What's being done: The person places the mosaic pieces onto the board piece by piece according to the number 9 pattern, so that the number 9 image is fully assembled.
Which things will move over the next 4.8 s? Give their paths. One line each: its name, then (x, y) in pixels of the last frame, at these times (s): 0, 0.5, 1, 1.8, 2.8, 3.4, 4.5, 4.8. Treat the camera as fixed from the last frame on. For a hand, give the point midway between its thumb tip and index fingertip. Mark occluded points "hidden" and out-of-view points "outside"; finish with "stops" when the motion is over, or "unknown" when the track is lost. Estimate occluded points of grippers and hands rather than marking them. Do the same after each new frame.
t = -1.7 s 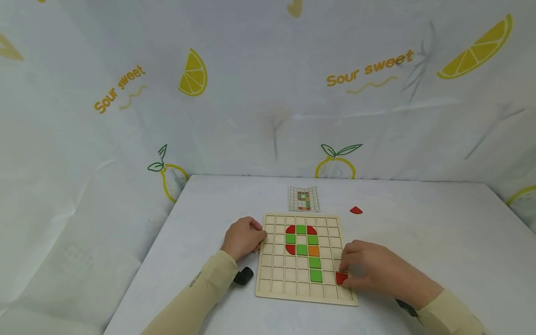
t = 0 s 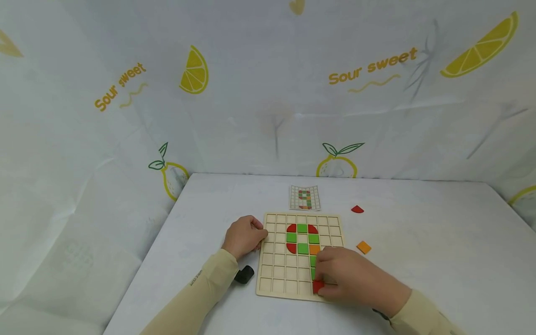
orange square mosaic piece: (363, 247) (363, 247) (364, 246) (364, 245) (321, 252) (305, 279) (305, 288) (305, 289)
right hand: (326, 290) (327, 292) (347, 268) (376, 252) (332, 259) (316, 285) (317, 287) (337, 244)

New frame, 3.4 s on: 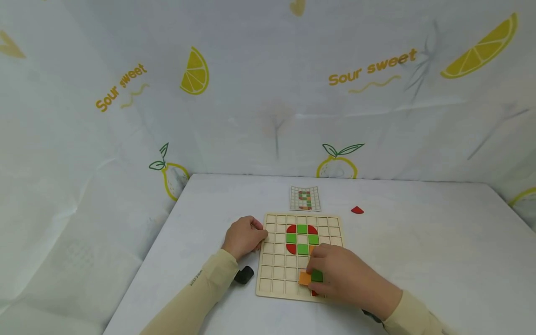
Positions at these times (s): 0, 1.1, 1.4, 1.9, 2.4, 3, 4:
red quarter-circle mosaic piece: (357, 210) (357, 210) (357, 210) (358, 211) (366, 214) (364, 219) (302, 262)
right hand: (315, 286) (317, 288) (337, 244) (362, 214) (375, 217) (373, 224) (312, 270)

